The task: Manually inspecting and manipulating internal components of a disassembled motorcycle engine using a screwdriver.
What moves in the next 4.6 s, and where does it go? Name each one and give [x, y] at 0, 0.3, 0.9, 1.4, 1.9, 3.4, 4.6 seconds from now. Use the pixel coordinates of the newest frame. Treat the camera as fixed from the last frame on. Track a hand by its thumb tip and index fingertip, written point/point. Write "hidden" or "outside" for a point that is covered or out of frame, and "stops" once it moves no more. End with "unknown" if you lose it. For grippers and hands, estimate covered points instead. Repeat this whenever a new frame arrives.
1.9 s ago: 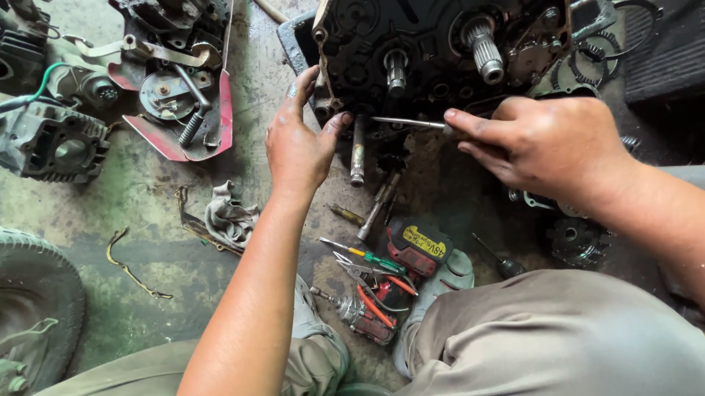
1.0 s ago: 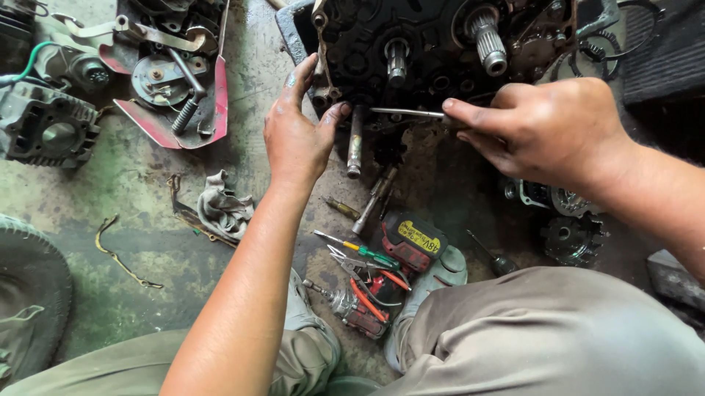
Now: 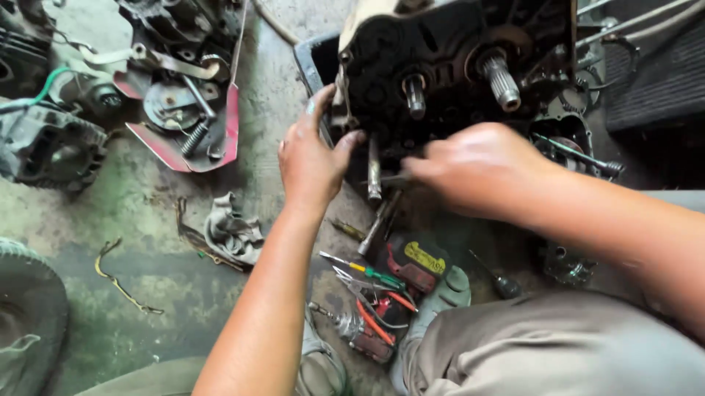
yellow-handled screwdriver: [399, 178] [462, 169] [424, 188] [417, 195] [425, 194] [416, 197] [431, 190]
left hand: [359, 135]/[329, 86] [362, 147]/[329, 83] [372, 142]/[327, 82] [376, 141]/[332, 88] [375, 142]/[330, 88] [373, 145]/[331, 91] [372, 150]/[329, 89]
right hand: [436, 181]/[423, 171] [476, 192]/[471, 158] [439, 210]/[427, 180] [425, 222]/[424, 184] [433, 221]/[427, 185] [423, 214]/[413, 188] [436, 208]/[434, 177]

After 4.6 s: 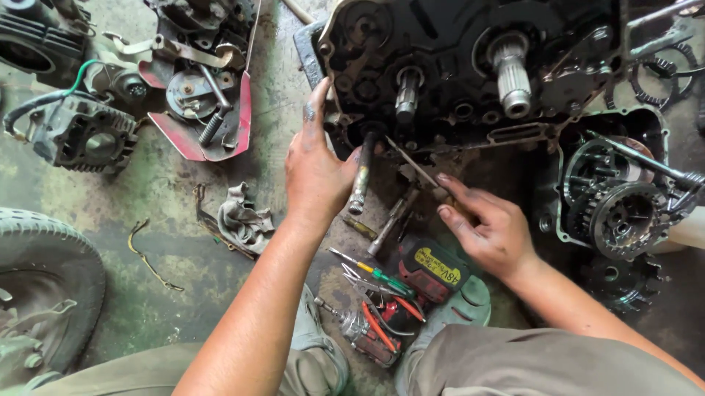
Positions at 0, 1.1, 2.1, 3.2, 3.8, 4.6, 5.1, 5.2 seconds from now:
yellow-handled screwdriver: [438, 191] [436, 193] [423, 199] [439, 185] [436, 187] [431, 185] [434, 195] [434, 194]
left hand: [370, 144]/[320, 78] [370, 142]/[317, 78] [371, 142]/[324, 78] [371, 143]/[319, 77] [378, 147]/[312, 80] [400, 153]/[300, 87] [392, 156]/[301, 88] [390, 155]/[302, 88]
right hand: [442, 212]/[443, 177] [442, 218]/[438, 184] [427, 219]/[422, 189] [446, 212]/[444, 179] [475, 218]/[438, 184] [463, 204]/[428, 182] [438, 219]/[437, 181] [435, 218]/[437, 178]

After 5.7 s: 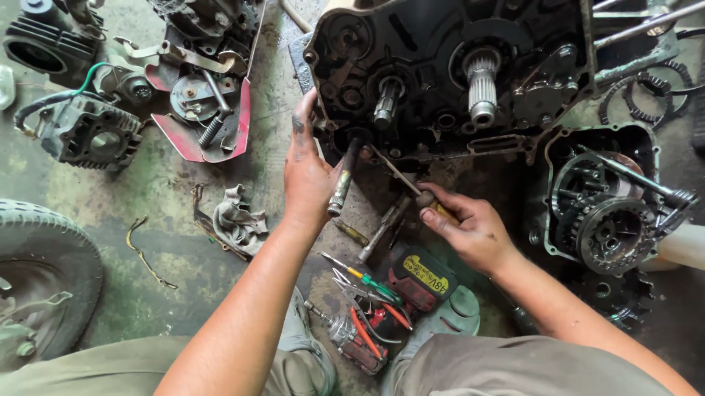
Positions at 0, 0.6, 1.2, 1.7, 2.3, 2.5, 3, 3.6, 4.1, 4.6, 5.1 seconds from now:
yellow-handled screwdriver: [423, 197] [426, 202] [417, 207] [409, 206] [413, 205] [412, 205] [409, 206] [410, 205] [411, 202] [425, 197] [449, 188]
left hand: [364, 143]/[311, 87] [370, 147]/[318, 87] [367, 147]/[318, 90] [367, 149]/[319, 91] [364, 149]/[319, 90] [364, 148]/[317, 90] [365, 150]/[315, 93] [357, 150]/[310, 91] [354, 151]/[305, 89] [349, 179]/[280, 105] [323, 179]/[289, 135]
right hand: [425, 217]/[420, 188] [428, 222]/[425, 191] [419, 226]/[412, 198] [412, 224]/[403, 199] [414, 224]/[416, 194] [415, 222]/[409, 196] [415, 219]/[401, 198] [411, 222]/[405, 197] [418, 218]/[405, 194] [428, 214]/[418, 191] [443, 205]/[441, 183]

